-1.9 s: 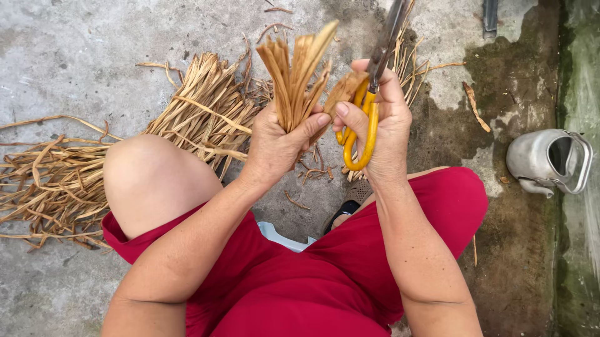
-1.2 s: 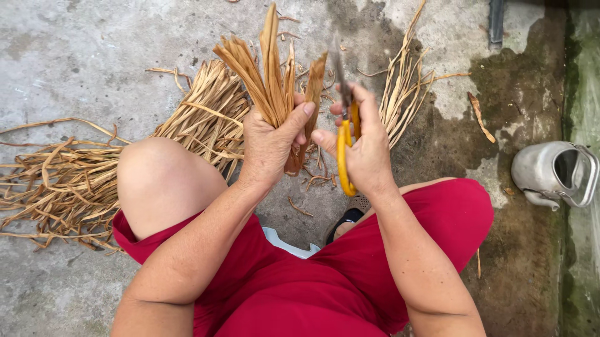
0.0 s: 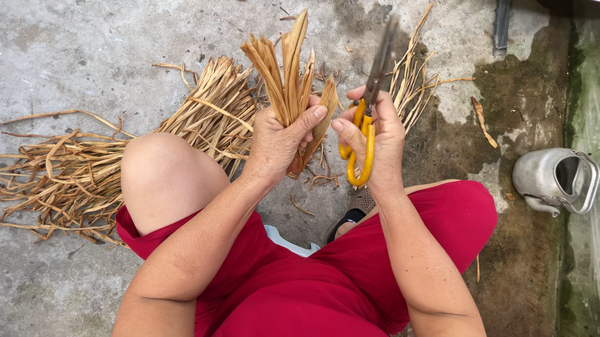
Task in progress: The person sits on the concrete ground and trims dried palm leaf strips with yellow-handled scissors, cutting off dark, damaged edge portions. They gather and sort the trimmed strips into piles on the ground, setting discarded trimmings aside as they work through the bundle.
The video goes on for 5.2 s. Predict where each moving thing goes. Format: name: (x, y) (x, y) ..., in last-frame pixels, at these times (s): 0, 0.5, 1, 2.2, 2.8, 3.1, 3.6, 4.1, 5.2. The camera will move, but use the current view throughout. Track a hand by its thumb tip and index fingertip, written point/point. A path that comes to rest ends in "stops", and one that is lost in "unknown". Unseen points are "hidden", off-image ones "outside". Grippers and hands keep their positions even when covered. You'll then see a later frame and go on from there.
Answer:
yellow-handled scissors: (367, 110) (370, 99) (387, 91) (328, 127) (348, 114) (344, 123) (356, 107) (357, 110) (378, 103)
bundle of dried palm leaf strips: (292, 105) (312, 114) (313, 119) (276, 104) (283, 108) (298, 111) (309, 117) (311, 120) (300, 127)
left hand: (319, 111)/(320, 110) (329, 130)/(335, 129) (332, 139)/(328, 112) (299, 110)/(299, 120) (299, 110)/(305, 116) (314, 123)/(315, 105) (322, 130)/(326, 105) (322, 140)/(326, 107) (323, 136)/(321, 129)
right hand: (335, 123)/(352, 100) (340, 111)/(357, 85) (352, 105)/(374, 72) (302, 141)/(314, 106) (330, 114)/(329, 109) (307, 129)/(331, 101) (324, 111)/(345, 88) (323, 113)/(349, 87) (342, 114)/(362, 80)

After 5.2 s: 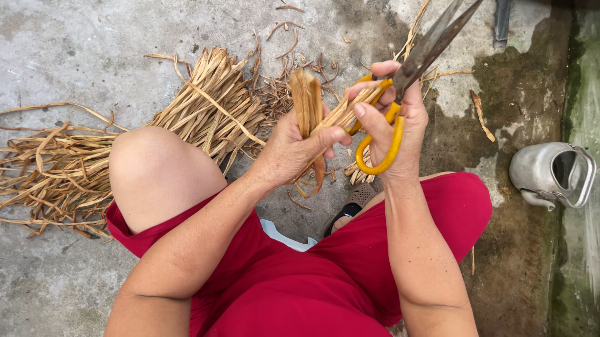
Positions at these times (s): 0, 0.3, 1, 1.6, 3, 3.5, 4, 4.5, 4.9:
yellow-handled scissors: (397, 94) (381, 100) (332, 124) (348, 113) (364, 119) (353, 125) (344, 104) (437, 90) (344, 147)
bundle of dried palm leaf strips: (314, 120) (299, 108) (290, 102) (289, 102) (278, 93) (274, 93) (317, 106) (362, 101) (263, 87)
left hand: (338, 129)/(335, 122) (325, 114)/(326, 106) (313, 101)/(311, 83) (311, 100)/(312, 83) (301, 98)/(301, 89) (293, 99)/(295, 93) (320, 137)/(310, 57) (323, 107)/(354, 134) (233, 5)/(248, 7)
right hand: (358, 106)/(380, 69) (346, 102)/(372, 65) (298, 139)/(326, 93) (322, 115)/(334, 102) (330, 134)/(344, 93) (329, 140)/(335, 120) (311, 131)/(334, 81) (390, 91)/(422, 69) (317, 157)/(327, 135)

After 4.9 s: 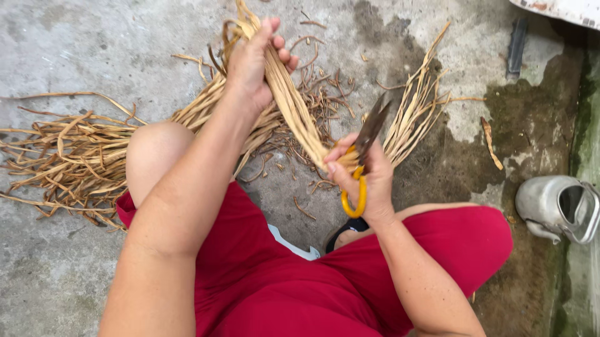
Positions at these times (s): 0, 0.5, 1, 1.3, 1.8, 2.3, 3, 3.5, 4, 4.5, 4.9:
yellow-handled scissors: (359, 157) (306, 199) (366, 137) (352, 142) (358, 131) (375, 135) (357, 143) (381, 131) (384, 134) (375, 131) (361, 128)
bundle of dried palm leaf strips: (286, 94) (250, 79) (237, 62) (281, 45) (309, 73) (285, 59) (249, 74) (253, 80) (224, 79) (198, 77) (216, 108)
left hand: (266, 16)/(279, 19) outside outside/(278, 9) (301, 29)/(319, 55) (331, 79)/(335, 89) (304, 56)/(319, 78) (263, 61)/(286, 95) (259, 78)/(277, 114) (227, 69)/(252, 102) (193, 67)/(227, 106) (205, 113)/(227, 142)
right hand: (331, 165)/(343, 145) (293, 211)/(293, 194) (344, 152)/(357, 118) (332, 162)/(342, 119) (333, 153)/(349, 113) (353, 144)/(362, 116) (354, 153)/(332, 133) (369, 136)/(363, 114) (374, 135)/(365, 119) (378, 122)/(357, 125) (363, 141)/(340, 116)

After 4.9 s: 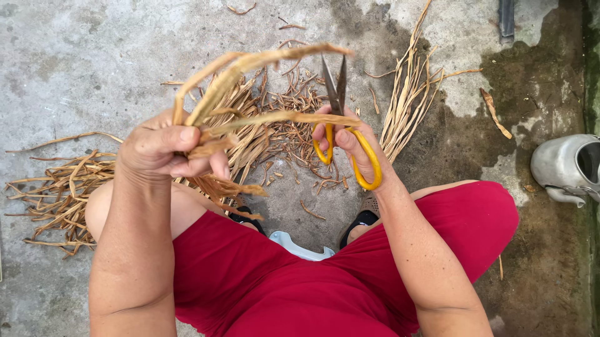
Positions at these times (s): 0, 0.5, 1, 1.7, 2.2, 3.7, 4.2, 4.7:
yellow-handled scissors: (339, 122) (353, 122) (313, 142) (332, 129) (297, 152) hidden hidden (580, 158)
bundle of dried palm leaf strips: (195, 126) (216, 141) (203, 122) (205, 117) (232, 115) (357, 140) (343, 131) hidden
left hand: (185, 133)/(212, 156) (214, 149)/(238, 179) (195, 125)/(226, 157) (199, 101)/(236, 140) (230, 100)/(263, 140) (364, 164)/(373, 142) (350, 139)/(353, 143) (412, 77)/(411, 84)
right hand: (341, 134)/(320, 114) (361, 134)/(332, 124) (316, 147)/(293, 145) (336, 129)/(316, 136) (315, 158)/(281, 160) unknown

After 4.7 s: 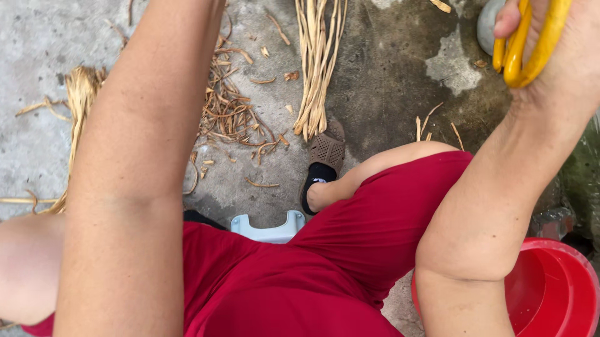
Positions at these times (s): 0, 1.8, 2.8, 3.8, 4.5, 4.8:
yellow-handled scissors: (530, 37) (406, 41) outside outside (195, 86) (219, 76)
bundle of dried palm leaf strips: hidden (85, 123) (57, 123) outside (129, 157) (150, 143)
left hand: outside (103, 130)/(88, 129) (67, 135)/(60, 122) outside (164, 166)/(184, 145) (182, 154)/(197, 130)
right hand: outside outside outside outside (173, 128)/(170, 52) (189, 107)/(190, 41)

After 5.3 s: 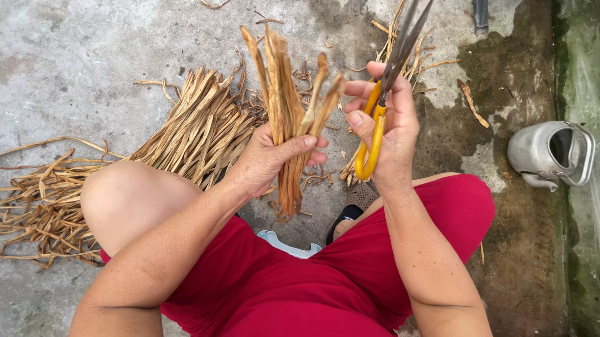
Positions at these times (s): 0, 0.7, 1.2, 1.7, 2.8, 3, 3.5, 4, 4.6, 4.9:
yellow-handled scissors: (381, 103) (326, 129) (323, 127) (325, 133) (339, 139) (337, 139) (325, 144) (321, 142) (311, 147) (321, 137)
bundle of dried palm leaf strips: (289, 126) (278, 119) (274, 117) (273, 119) (263, 119) (259, 119) (257, 119) (254, 114) (262, 121) (266, 122)
left hand: (308, 139)/(318, 128) (303, 124)/(304, 118) (295, 117)/(298, 110) (300, 124)/(303, 117) (284, 128)/(286, 124) (280, 127)/(289, 126) (269, 113)/(290, 102) (263, 109)/(283, 107) (274, 116)/(291, 116) (277, 123)/(291, 110)
right hand: (345, 116)/(368, 72) (295, 146)/(324, 101) (289, 147)/(322, 102) (297, 139)/(312, 117) (312, 159)/(327, 119) (314, 160)/(325, 137) (297, 163)/(314, 127) (294, 154)/(307, 128) (287, 158)/(302, 128) (296, 148)/(311, 125)

